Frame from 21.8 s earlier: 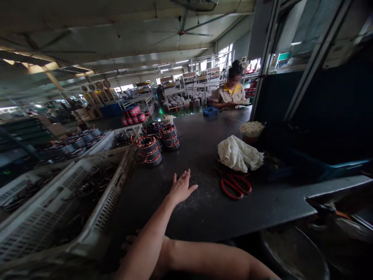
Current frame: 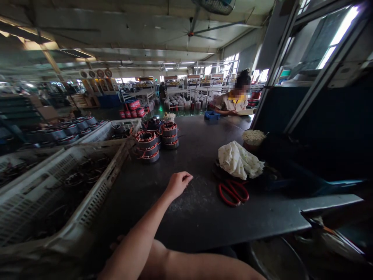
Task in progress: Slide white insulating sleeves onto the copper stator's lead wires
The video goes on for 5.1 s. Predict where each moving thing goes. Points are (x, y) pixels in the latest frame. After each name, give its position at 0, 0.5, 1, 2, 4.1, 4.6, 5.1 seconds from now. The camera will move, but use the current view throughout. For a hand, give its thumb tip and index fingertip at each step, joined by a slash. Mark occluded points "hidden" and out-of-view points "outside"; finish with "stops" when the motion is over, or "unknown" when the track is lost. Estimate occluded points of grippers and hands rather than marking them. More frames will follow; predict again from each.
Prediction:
left hand: (191, 177)/(192, 180) (190, 177)/(191, 176) (192, 170)/(184, 185) (183, 188)/(184, 189) (183, 171)/(181, 172) (181, 178)/(182, 180) (189, 197)/(190, 197)

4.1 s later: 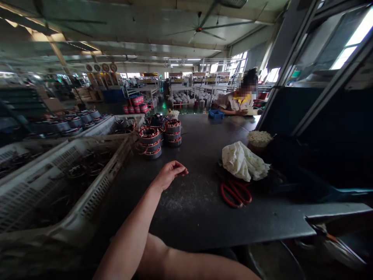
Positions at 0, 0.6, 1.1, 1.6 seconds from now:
left hand: (186, 168)/(183, 169) (182, 176)/(184, 178) (191, 195)/(191, 195) (188, 213)/(189, 207)

